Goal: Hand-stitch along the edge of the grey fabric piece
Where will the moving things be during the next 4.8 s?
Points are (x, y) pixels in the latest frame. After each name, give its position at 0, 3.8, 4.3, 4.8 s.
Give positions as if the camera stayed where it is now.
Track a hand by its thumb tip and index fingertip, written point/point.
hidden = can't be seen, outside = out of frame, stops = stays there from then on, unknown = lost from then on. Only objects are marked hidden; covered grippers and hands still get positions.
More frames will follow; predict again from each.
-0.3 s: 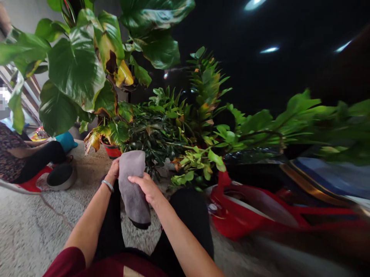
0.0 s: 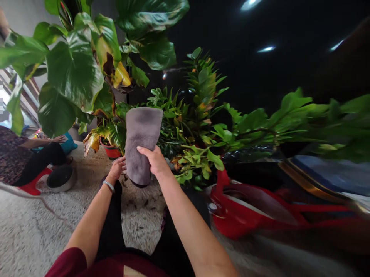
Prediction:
folded grey cloth with yellow edge: (142, 145) (137, 184) (142, 192) (154, 179)
right hand: (137, 149)/(139, 146) (131, 175)/(133, 173) (137, 180)/(139, 179) (155, 172)/(156, 174)

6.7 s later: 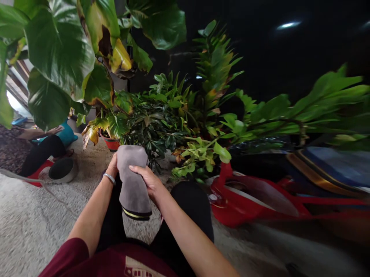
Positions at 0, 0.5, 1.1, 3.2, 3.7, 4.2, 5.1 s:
folded grey cloth with yellow edge: (134, 181) (133, 187) (153, 197) (182, 146) (170, 178) (159, 203) (171, 145)
right hand: (130, 167)/(129, 166) (129, 173)/(130, 173) (147, 181)/(148, 180) (184, 140)/(176, 147) (175, 157)/(168, 163) (166, 174)/(162, 179) (168, 147)/(167, 147)

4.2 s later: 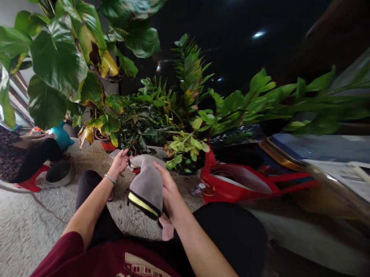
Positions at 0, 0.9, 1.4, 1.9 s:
folded grey cloth with yellow edge: (147, 185) (155, 137) (152, 148) (152, 176)
right hand: (152, 160)/(149, 165) (153, 139)/(152, 139) (153, 141)/(150, 140) (154, 159)/(152, 157)

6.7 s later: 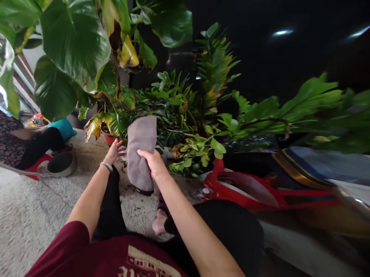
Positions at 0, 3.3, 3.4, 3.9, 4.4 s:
folded grey cloth with yellow edge: (141, 153) (148, 162) (153, 149) (166, 155) (163, 167)
right hand: (136, 153)/(137, 151) (149, 154)/(148, 152) (152, 145)/(152, 144) (167, 147)/(167, 146) (169, 157)/(170, 156)

